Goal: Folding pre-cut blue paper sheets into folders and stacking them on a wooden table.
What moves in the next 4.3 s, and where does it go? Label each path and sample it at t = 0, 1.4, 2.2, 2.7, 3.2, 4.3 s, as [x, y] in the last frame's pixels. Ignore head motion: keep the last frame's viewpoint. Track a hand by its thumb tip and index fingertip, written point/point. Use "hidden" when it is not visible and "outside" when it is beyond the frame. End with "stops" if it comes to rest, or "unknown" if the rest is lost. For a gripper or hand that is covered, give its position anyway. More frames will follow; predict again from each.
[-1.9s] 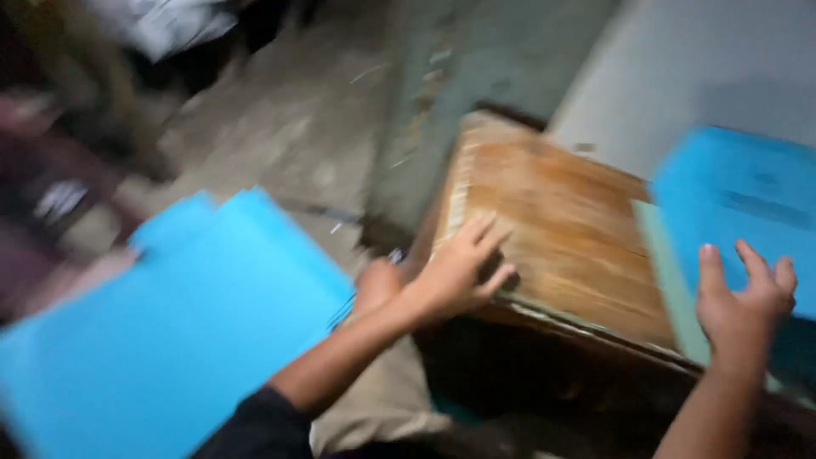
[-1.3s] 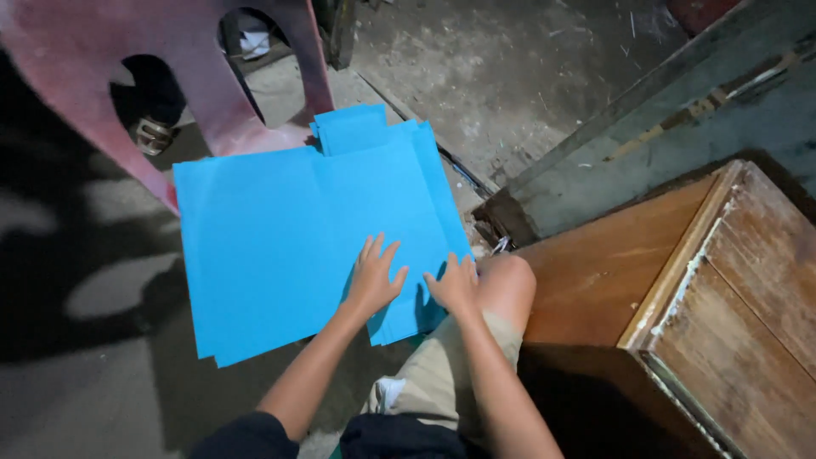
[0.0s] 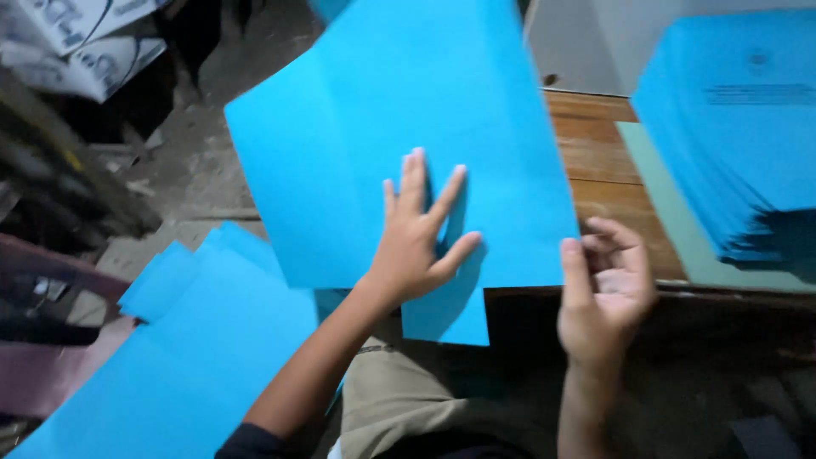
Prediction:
blue paper folder sheet: [402, 166] [499, 203] [525, 207] [540, 193] [504, 173] [513, 225]
left hand: [478, 238]/[463, 170] [578, 263]/[565, 218] [570, 274]/[562, 233] [541, 303]/[551, 265] [517, 242]/[534, 233] [536, 187]/[534, 153]
right hand: [568, 244]/[597, 221] [559, 137]/[585, 131] [562, 241]/[592, 211] [578, 194]/[585, 172] [572, 181]/[583, 187] [574, 214]/[598, 183]

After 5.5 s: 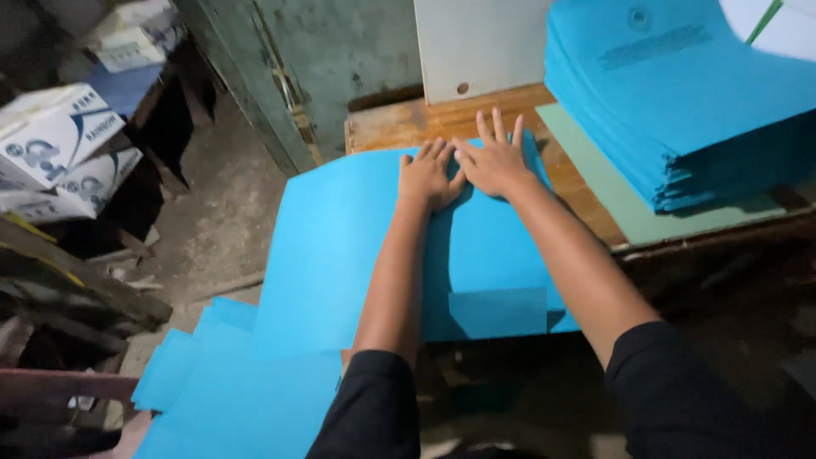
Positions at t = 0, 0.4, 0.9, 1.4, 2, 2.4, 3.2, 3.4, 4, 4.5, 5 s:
blue paper folder sheet: [408, 249] [406, 246] [419, 243] [415, 239] [403, 237] [495, 212] [510, 186] [517, 187] [500, 192] [493, 187] [487, 195]
left hand: [465, 171]/[452, 149] [463, 170]/[442, 148] [469, 170]/[444, 146] [447, 262]/[435, 238] [425, 349]/[380, 301] [447, 338]/[468, 329] [494, 294]/[497, 262] [499, 305]/[495, 262] [486, 289]/[495, 259] [511, 268]/[483, 228] [464, 146]/[428, 129]
right hand: [456, 153]/[452, 142] [461, 157]/[481, 136] [473, 193]/[488, 163] [476, 193]/[490, 164] [482, 194]/[492, 158] [537, 133]/[524, 129] [404, 185]/[410, 161] [399, 148]/[407, 129] [500, 142]/[520, 122] [504, 219]/[521, 178] [507, 222]/[525, 181]

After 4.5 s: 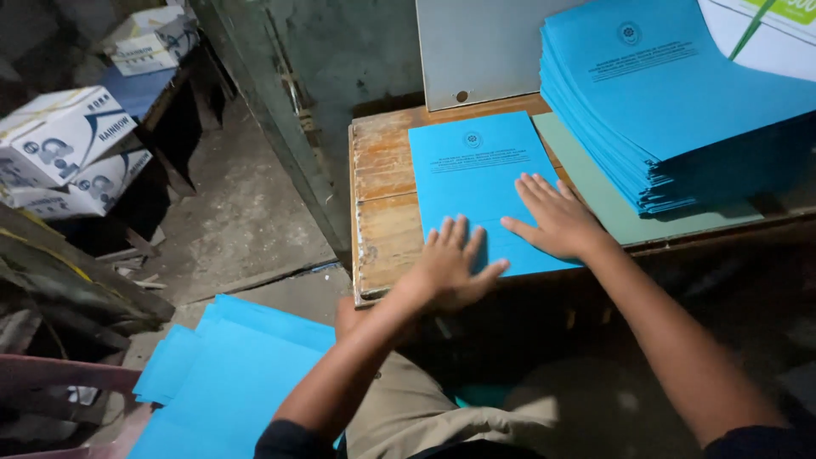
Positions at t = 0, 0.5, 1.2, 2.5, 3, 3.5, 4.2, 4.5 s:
blue paper folder sheet: [491, 194] [484, 202] [480, 205] [533, 189] [656, 74] stops
left hand: [505, 268]/[480, 232] [464, 154]/[430, 137] [488, 290]/[461, 227] [476, 278]/[456, 216] [475, 274]/[456, 216] [478, 285]/[461, 232] [443, 248]/[429, 214] [298, 319]/[274, 292]
right hand: [500, 222]/[517, 185] [503, 225]/[521, 187] [504, 224]/[517, 191] [573, 258]/[578, 252] [716, 175]/[750, 167] [609, 179]/[631, 157] [446, 240]/[444, 214] [290, 343]/[281, 324]

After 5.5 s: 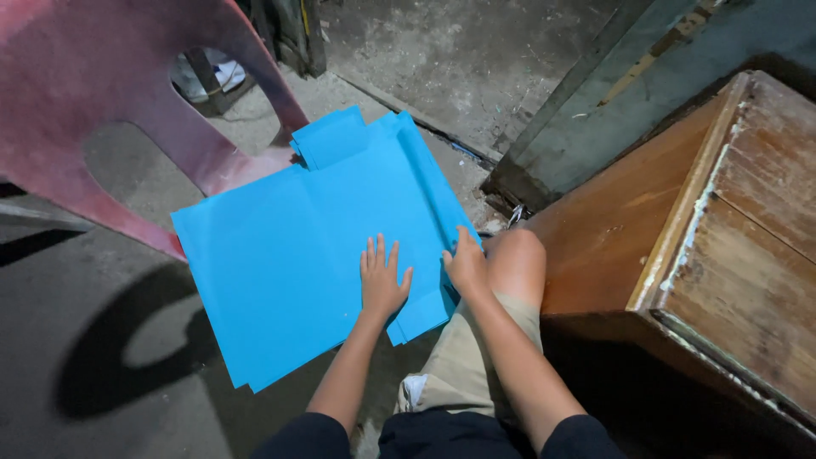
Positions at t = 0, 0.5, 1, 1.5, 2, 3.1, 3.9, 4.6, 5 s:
blue paper folder sheet: [325, 249] [415, 257] outside outside outside outside outside outside [808, 346]
left hand: [411, 267]/[397, 243] [445, 249]/[427, 210] outside outside outside outside [802, 359]/outside outside outside/[807, 187]
right hand: [446, 252]/[459, 228] [504, 239]/[498, 234] outside outside outside outside outside outside outside

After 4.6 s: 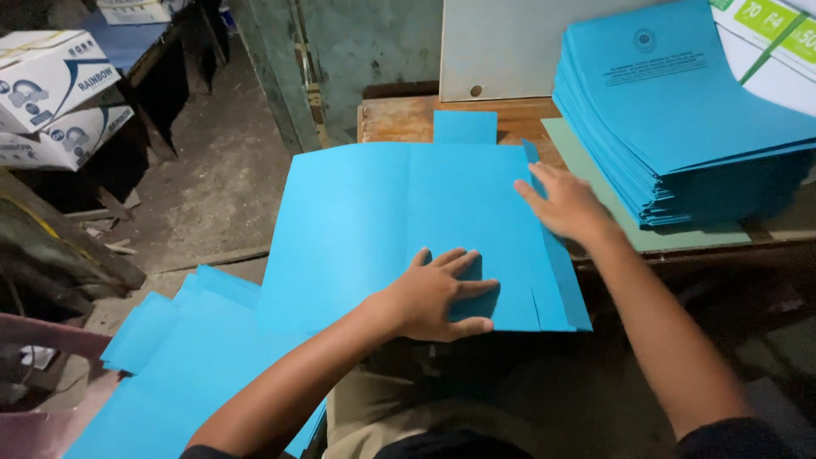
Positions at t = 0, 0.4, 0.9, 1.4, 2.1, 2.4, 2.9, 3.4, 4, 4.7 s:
blue paper folder sheet: [414, 236] [420, 243] [413, 249] [409, 244] [419, 246] [420, 243] [423, 240] [467, 236] [504, 224] [518, 214]
left hand: [492, 327]/[494, 287] [450, 162]/[426, 147] [477, 175]/[460, 152] [477, 184]/[459, 164] [480, 180]/[448, 152] [472, 198]/[450, 174] [391, 350]/[367, 300] [475, 354]/[465, 310] [491, 320]/[529, 283] [479, 302]/[473, 264]
right hand: [515, 183]/[530, 170] [496, 203]/[519, 179] [505, 192]/[520, 179] [468, 164]/[470, 150] [481, 194]/[500, 165] [484, 202]/[500, 175] [489, 201]/[502, 167] [489, 202]/[503, 167] [499, 162]/[508, 139] [420, 175]/[428, 157]

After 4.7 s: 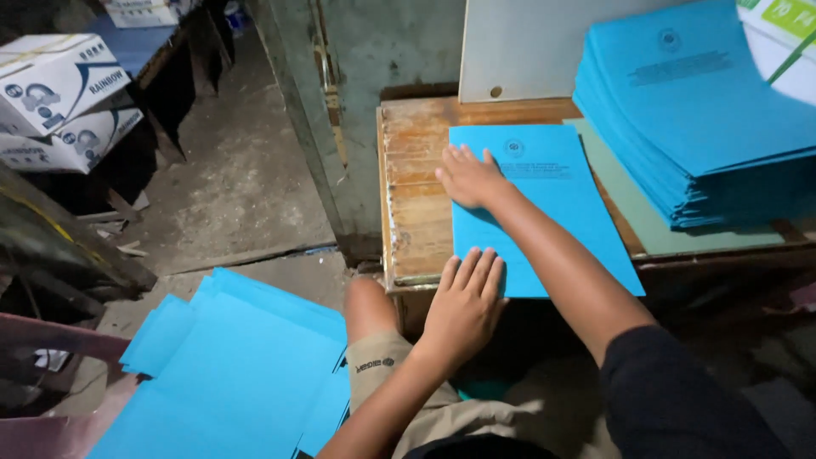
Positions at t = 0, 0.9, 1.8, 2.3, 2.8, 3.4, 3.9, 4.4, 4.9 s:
blue paper folder sheet: [533, 210] [513, 207] [515, 209] [531, 226] [695, 116] [665, 85] [665, 85] hidden hidden
left hand: [507, 300]/[501, 261] [503, 296]/[500, 257] [509, 294]/[507, 260] [531, 325]/[528, 292] [545, 316]/[548, 275] [534, 311]/[538, 282] [382, 303]/[374, 279] [283, 376]/[258, 366] [283, 384]/[255, 376]
right hand: [439, 171]/[445, 153] [498, 230]/[492, 202] [615, 296]/[611, 264] [598, 299]/[602, 307] [742, 231]/[774, 250] [752, 158]/outside [520, 208]/[517, 188] [284, 373]/[282, 348] [296, 359]/[300, 328]

